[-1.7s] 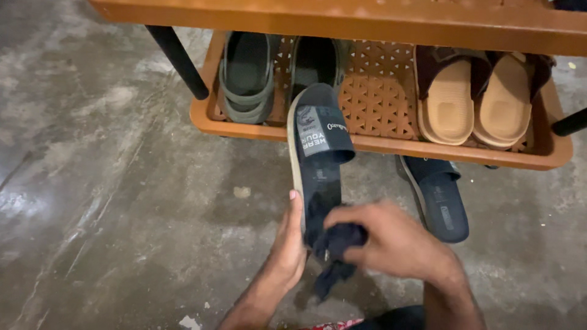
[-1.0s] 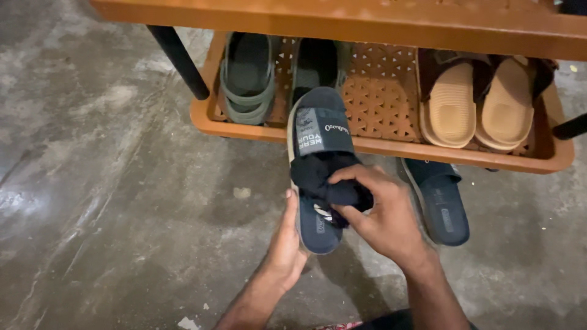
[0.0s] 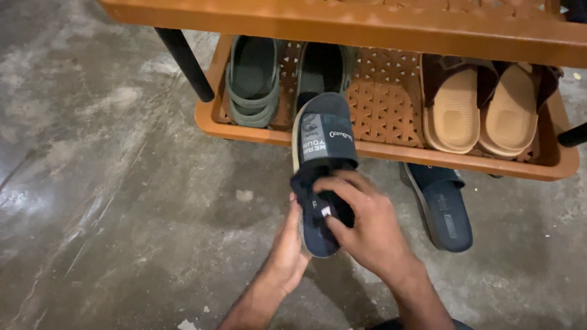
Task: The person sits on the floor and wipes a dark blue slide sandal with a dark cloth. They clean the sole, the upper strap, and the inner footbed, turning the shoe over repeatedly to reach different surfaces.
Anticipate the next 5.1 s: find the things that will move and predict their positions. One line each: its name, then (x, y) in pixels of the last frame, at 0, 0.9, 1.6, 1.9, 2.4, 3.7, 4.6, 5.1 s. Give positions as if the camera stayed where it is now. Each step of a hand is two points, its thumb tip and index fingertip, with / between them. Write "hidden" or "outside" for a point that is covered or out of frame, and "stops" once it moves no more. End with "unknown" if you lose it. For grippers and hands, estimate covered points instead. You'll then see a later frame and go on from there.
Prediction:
dark blue slide sandal: (325, 163) (320, 164) (352, 171) (343, 173) (332, 167) (336, 192) (295, 202) (290, 198)
dark cloth: (321, 197) (322, 195) (349, 189) (359, 187) (393, 160) (392, 176) (361, 164) (356, 170)
left hand: (290, 199)/(320, 195) (289, 197)/(315, 190) (343, 214)/(338, 180) (337, 212)/(328, 176) (324, 207)/(320, 176) (346, 236)/(338, 207) (317, 204)/(325, 189) (312, 201)/(317, 188)
right hand: (331, 218)/(321, 183) (321, 217)/(326, 178) (358, 180)/(352, 162) (352, 182)/(351, 176) (398, 173)/(399, 138) (383, 169)/(397, 162) (373, 187)/(366, 162) (376, 196)/(362, 164)

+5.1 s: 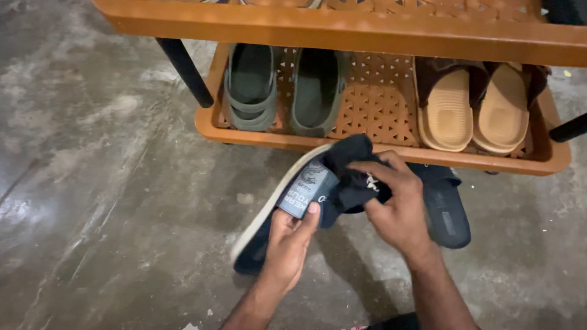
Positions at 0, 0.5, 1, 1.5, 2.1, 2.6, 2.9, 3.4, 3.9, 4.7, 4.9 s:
dark blue slide sandal: (292, 202) (304, 205) (286, 218) (284, 219) (289, 214) (286, 211) (288, 209) (293, 215) (289, 228) (302, 210) (297, 208)
dark cloth: (356, 174) (379, 187) (343, 221) (346, 194) (365, 185) (345, 187) (379, 204) (351, 199) (331, 213) (384, 176) (383, 173)
left hand: (314, 205)/(319, 193) (318, 210)/(325, 191) (328, 225)/(334, 213) (329, 230)/(328, 213) (342, 244)/(328, 210) (326, 223)/(323, 202) (331, 232)/(323, 204) (335, 249)/(326, 207) (346, 256)/(332, 217) (339, 232)/(331, 208) (330, 225)/(322, 199)
right hand: (376, 199)/(362, 168) (365, 180)/(378, 150) (325, 238)/(315, 210) (364, 194)/(376, 173) (363, 197)/(375, 164) (343, 218)/(344, 176) (400, 198)/(387, 168) (365, 199)/(346, 178) (335, 215)/(318, 187) (380, 199)/(379, 167) (380, 182)/(378, 148)

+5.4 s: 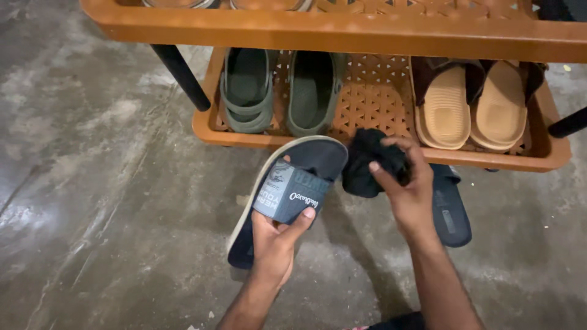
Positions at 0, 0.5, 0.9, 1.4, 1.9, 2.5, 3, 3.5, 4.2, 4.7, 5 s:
dark blue slide sandal: (284, 196) (318, 194) (308, 203) (279, 186) (291, 192) (295, 197) (310, 226) (309, 224) (299, 233) (314, 221) (319, 233)
dark cloth: (371, 163) (388, 156) (364, 165) (311, 235) (329, 208) (317, 234) (337, 179) (336, 201) (318, 203) (344, 186) (332, 190)
left hand: (311, 214)/(289, 176) (344, 229)/(329, 205) (319, 215)/(317, 218) (281, 200)/(283, 210) (287, 195)/(289, 195) (273, 193)/(309, 195) (295, 199)/(320, 201) (294, 198)/(319, 207) (281, 196)/(307, 198) (293, 199)/(322, 204) (306, 205)/(325, 206)
right hand: (369, 166)/(382, 143) (367, 157)/(383, 135) (346, 176)/(370, 148) (321, 252)/(301, 226) (324, 219)/(321, 193) (329, 252)/(309, 218) (332, 215)/(329, 175) (344, 222)/(329, 194) (316, 244)/(315, 198) (361, 203)/(347, 180) (344, 214)/(331, 194)

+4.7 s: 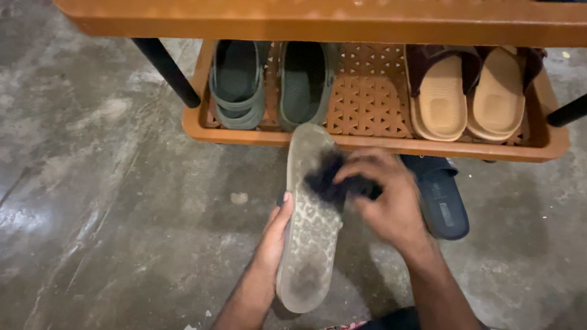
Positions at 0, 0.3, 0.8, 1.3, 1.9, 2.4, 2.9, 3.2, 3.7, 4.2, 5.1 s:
dark blue slide sandal: (310, 218) (315, 230) (324, 223) (296, 205) (279, 192) (275, 178) (267, 201) (264, 200) (295, 203) (284, 200) (228, 186)
dark cloth: (339, 182) (327, 186) (361, 150) (333, 276) (306, 210) (299, 221) (320, 227) (330, 287) (333, 189) (328, 193) (299, 237)
left hand: (288, 195)/(318, 200) (301, 201)/(321, 202) (314, 214)/(325, 208) (280, 197)/(295, 197) (267, 193)/(289, 189) (262, 193)/(282, 192) (244, 190)/(271, 183) (241, 191)/(266, 183) (290, 207)/(294, 198) (266, 196)/(272, 198) (227, 188)/(231, 187)
right hand: (357, 199)/(343, 175) (339, 211)/(326, 190) (355, 170)/(360, 140) (348, 282)/(331, 267) (311, 227)/(298, 184) (302, 238)/(292, 197) (330, 244)/(310, 207) (346, 296)/(311, 276) (333, 203)/(334, 165) (326, 202)/(331, 189) (302, 265)/(297, 227)

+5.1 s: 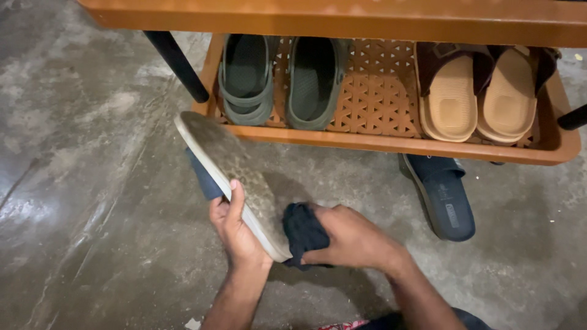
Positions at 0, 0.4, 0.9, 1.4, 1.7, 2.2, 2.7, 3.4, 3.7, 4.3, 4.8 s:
dark blue slide sandal: (235, 182) (228, 185) (327, 196) (331, 198) (340, 193) (328, 199) (312, 183) (278, 203) (289, 209) (300, 208) (279, 207)
dark cloth: (305, 235) (294, 233) (369, 174) (362, 210) (367, 210) (367, 205) (369, 187) (350, 178) (364, 190) (363, 189) (326, 200)
left hand: (234, 184)/(238, 183) (238, 184)/(240, 183) (329, 216)/(332, 206) (325, 210)/(326, 200) (333, 214)/(329, 202) (313, 203)/(322, 195) (303, 199)/(305, 169) (323, 207)/(320, 201) (341, 225)/(337, 213) (308, 198)/(309, 194) (323, 216)/(323, 208)
right hand: (307, 262)/(303, 224) (290, 263)/(278, 214) (344, 185)/(353, 146) (349, 194)/(342, 160) (359, 188)/(352, 152) (346, 216)/(339, 158) (342, 206)/(346, 150) (350, 192)/(354, 160) (348, 197)/(347, 165) (345, 195)/(351, 167) (313, 216)/(315, 176)

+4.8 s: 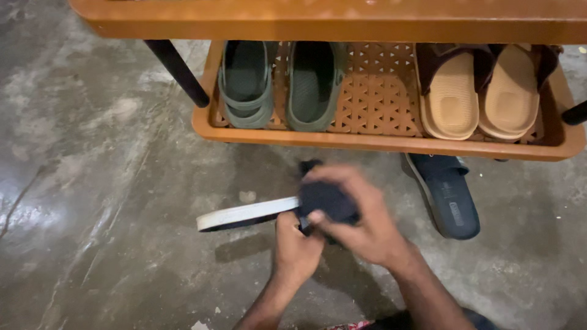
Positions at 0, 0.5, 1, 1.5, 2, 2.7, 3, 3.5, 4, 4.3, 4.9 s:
dark blue slide sandal: (280, 209) (286, 205) (288, 202) (301, 204) (286, 198) (332, 205) (328, 205) (321, 195) (302, 187) (285, 198) (297, 201)
dark cloth: (327, 202) (365, 185) (343, 208) (348, 211) (364, 205) (382, 176) (368, 175) (386, 161) (353, 167) (332, 190) (367, 171)
left hand: (324, 217)/(324, 209) (326, 210)/(329, 213) (335, 234)/(331, 236) (343, 239)/(338, 243) (320, 209)/(327, 211) (302, 192)/(323, 192) (302, 194)/(320, 201) (313, 202)/(322, 186) (276, 191)/(295, 180) (281, 197)/(299, 175) (321, 220)/(319, 187)
right hand: (313, 218)/(315, 177) (354, 188)/(359, 156) (325, 222)/(321, 187) (337, 225)/(334, 196) (352, 221)/(350, 193) (354, 189)/(374, 155) (344, 186)/(361, 155) (372, 162)/(386, 138) (334, 181)/(360, 150) (346, 207)/(333, 171) (358, 189)/(364, 160)

